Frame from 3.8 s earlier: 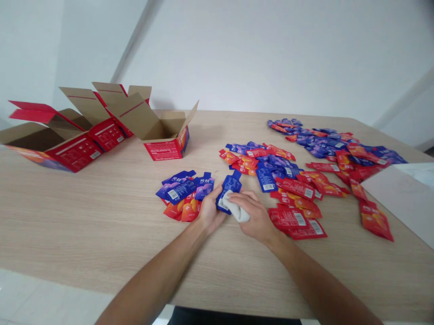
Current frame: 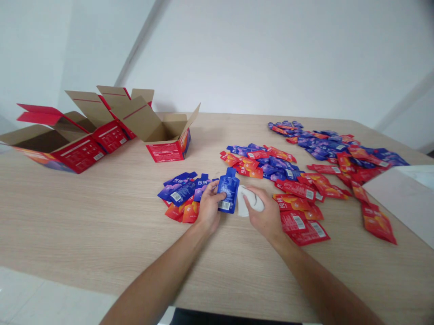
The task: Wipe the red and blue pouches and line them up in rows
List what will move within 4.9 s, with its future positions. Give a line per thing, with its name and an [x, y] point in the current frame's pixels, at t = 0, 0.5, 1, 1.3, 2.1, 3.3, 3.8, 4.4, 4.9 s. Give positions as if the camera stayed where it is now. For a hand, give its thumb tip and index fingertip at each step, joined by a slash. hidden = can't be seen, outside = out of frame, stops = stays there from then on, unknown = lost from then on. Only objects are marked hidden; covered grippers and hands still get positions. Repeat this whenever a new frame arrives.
white wiping cloth: [249, 200] [245, 205] [250, 198] [239, 209] [243, 206] [249, 201] [250, 200] [248, 199] [244, 203]
blue pouch: [227, 192] [235, 193] [238, 194] [238, 192] [232, 191] [216, 186] stops
red pouch: [230, 159] [230, 159] [230, 159] [230, 159] [230, 159] [231, 157] [235, 180] [231, 190] [235, 196]
red pouch: hidden hidden hidden hidden [241, 169] [247, 165] [255, 180] stops
left hand: [228, 194]/[222, 182] [236, 194]/[234, 185] [230, 194]/[230, 181] [231, 195]/[231, 183] [234, 204]/[241, 194] [245, 170]/[241, 161] [241, 190]/[243, 191] [234, 194]/[233, 193] [231, 217]/[239, 180]
right hand: [246, 199]/[245, 189] [244, 205]/[238, 194] [255, 206]/[244, 188] [246, 217]/[229, 203] [248, 210]/[237, 199] [253, 203]/[246, 192] [253, 202]/[248, 192] [250, 201]/[245, 188] [247, 212]/[233, 195]

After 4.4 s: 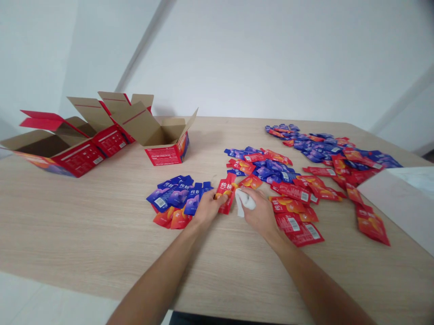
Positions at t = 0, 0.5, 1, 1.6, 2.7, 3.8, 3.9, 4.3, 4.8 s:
white wiping cloth: [243, 201] [239, 206] [245, 200] [246, 201] [234, 211] [236, 216] [235, 216] [239, 211] [239, 206]
red pouch: [226, 193] [229, 199] [232, 206] [224, 194] [231, 194] [204, 183] [200, 183] [198, 189] [198, 189]
red pouch: [250, 182] [250, 182] [250, 182] [250, 182] [250, 182] [234, 195] [232, 197] [234, 194] [225, 190]
left hand: [230, 197]/[229, 195] [226, 219]/[234, 183] [229, 226]/[240, 189] [223, 191]/[224, 183] [229, 217]/[232, 183] [210, 191]/[213, 185] [210, 190]/[212, 185] [230, 201]/[231, 191] [223, 195]/[225, 193]
right hand: [245, 204]/[240, 191] [242, 214]/[228, 198] [247, 205]/[236, 191] [243, 202]/[242, 191] [242, 216]/[227, 200] [241, 219]/[232, 207] [240, 220]/[231, 209] [243, 215]/[238, 207] [241, 209]/[236, 196]

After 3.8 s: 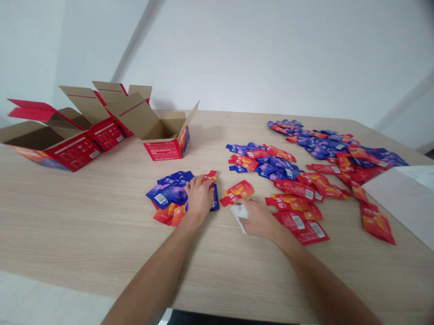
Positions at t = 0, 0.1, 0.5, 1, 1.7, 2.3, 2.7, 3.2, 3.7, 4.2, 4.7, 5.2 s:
white wiping cloth: [239, 214] [239, 214] [242, 209] [243, 204] [245, 201] [230, 218] [245, 203] [248, 202] [242, 203] [246, 200] [246, 199] [242, 207]
red pouch: [238, 192] [235, 194] [237, 191] [228, 187] [235, 203] [231, 190] [229, 193] [230, 194] [232, 196] [234, 198] [234, 201] [233, 185]
left hand: [212, 188]/[215, 181] [212, 187]/[214, 182] [233, 198]/[234, 188] [226, 192]/[228, 190] [230, 215]/[240, 182] [225, 201]/[234, 182] [228, 193]/[229, 181] [229, 192]/[221, 181] [229, 188]/[235, 186] [228, 189]/[234, 182] [233, 192]/[238, 183] [233, 194]/[237, 181]
right hand: [244, 217]/[235, 204] [243, 218]/[234, 207] [246, 212]/[241, 205] [245, 207]/[240, 194] [250, 209]/[236, 191] [239, 226]/[219, 208] [249, 210]/[239, 191] [245, 200]/[246, 188] [241, 205]/[237, 191] [250, 207]/[238, 191] [249, 206]/[238, 190] [245, 211]/[234, 199]

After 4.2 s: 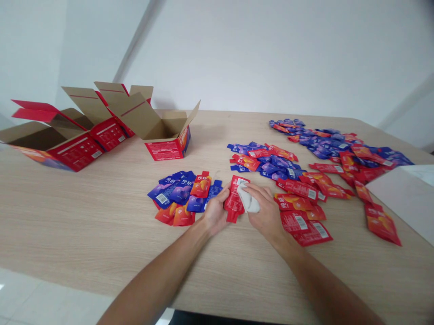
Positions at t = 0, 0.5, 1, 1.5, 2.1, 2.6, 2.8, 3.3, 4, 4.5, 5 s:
white wiping cloth: [248, 200] [247, 199] [243, 207] [242, 206] [258, 193] [259, 193] [261, 192] [250, 196] [240, 210] [250, 197] [247, 202]
red pouch: [235, 198] [236, 199] [237, 183] [214, 184] [215, 187] stops
red pouch: [248, 162] [248, 162] [248, 162] [248, 162] [250, 161] [251, 179] [254, 183] [241, 198] [237, 191] [241, 206] [233, 193]
left hand: [230, 189]/[235, 181] [234, 191]/[239, 183] [235, 194]/[239, 181] [215, 195]/[221, 186] [247, 174]/[252, 161] [251, 185]/[253, 185] [252, 189]/[253, 189] [237, 186]/[241, 184] [230, 184]/[237, 185] [239, 195]/[241, 186] [235, 191]/[232, 182]
right hand: [251, 207]/[240, 191] [251, 205]/[240, 189] [247, 210]/[236, 198] [247, 210]/[237, 200] [263, 197]/[256, 187] [264, 196]/[257, 186] [264, 194]/[258, 185] [252, 203]/[243, 188] [247, 219]/[229, 207] [251, 205]/[241, 190] [251, 210]/[240, 194]

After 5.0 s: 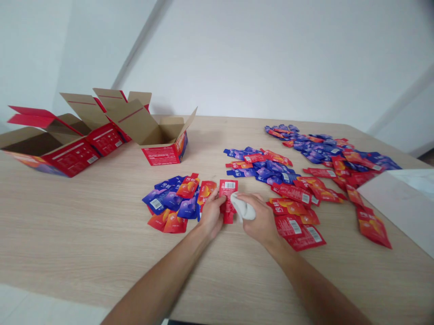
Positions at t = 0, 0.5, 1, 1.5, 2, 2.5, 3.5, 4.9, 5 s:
white wiping cloth: [242, 208] [239, 208] [244, 203] [240, 207] [237, 211] [238, 209] [255, 196] [242, 208] [244, 206]
red pouch: [228, 199] [228, 201] [234, 206] [232, 204] [217, 190] [192, 190] [208, 194] stops
blue pouch: [241, 172] [241, 172] [241, 172] [241, 172] [241, 172] [241, 172] [240, 185] [226, 198] [226, 198]
left hand: [230, 196]/[227, 188] [228, 195]/[229, 191] [233, 199]/[235, 190] [232, 197]/[237, 191] [226, 202]/[232, 192] [203, 197]/[208, 188] [241, 190]/[239, 185] [226, 197]/[222, 181] [226, 197]/[222, 182]
right hand: [246, 216]/[235, 199] [241, 216]/[232, 200] [248, 210]/[236, 194] [244, 216]/[231, 200] [245, 218]/[230, 208] [245, 216]/[235, 205] [258, 202]/[252, 192] [245, 214]/[235, 199] [246, 210]/[239, 195]

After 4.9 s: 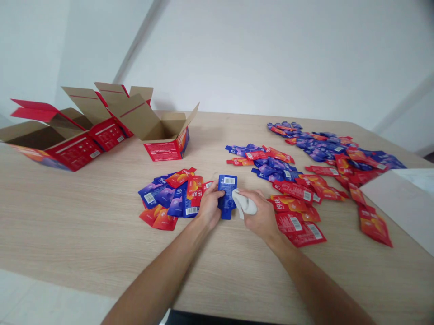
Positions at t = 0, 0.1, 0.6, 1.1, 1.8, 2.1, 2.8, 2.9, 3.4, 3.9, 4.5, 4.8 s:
white wiping cloth: [243, 204] [246, 202] [243, 204] [245, 200] [234, 214] [237, 208] [252, 196] [257, 192] [257, 193] [254, 194] [247, 199] [245, 201]
blue pouch: [227, 194] [227, 194] [231, 196] [232, 197] [229, 193] [222, 185] [222, 187] [222, 187] [222, 187] [205, 206] [205, 237] [208, 232]
red pouch: [241, 162] [241, 162] [241, 162] [241, 162] [241, 162] [241, 162] [241, 162] [242, 161] [242, 163] [230, 184] [228, 188] [225, 182]
left hand: [227, 193]/[224, 177] [227, 193]/[223, 178] [233, 191]/[228, 184] [229, 188]/[233, 182] [225, 187]/[233, 183] [225, 195]/[229, 183] [236, 177]/[238, 168] [241, 172]/[242, 163] [249, 175]/[245, 166] [237, 192]/[233, 182] [228, 193]/[228, 190] [220, 183]/[225, 184]
right hand: [246, 210]/[237, 195] [247, 206]/[241, 191] [244, 206]/[238, 191] [250, 210]/[236, 192] [241, 219]/[224, 206] [244, 215]/[229, 203] [256, 200]/[249, 189] [260, 199]/[253, 187] [260, 197]/[254, 186] [257, 198]/[252, 188] [250, 202]/[244, 190] [248, 203]/[241, 189]

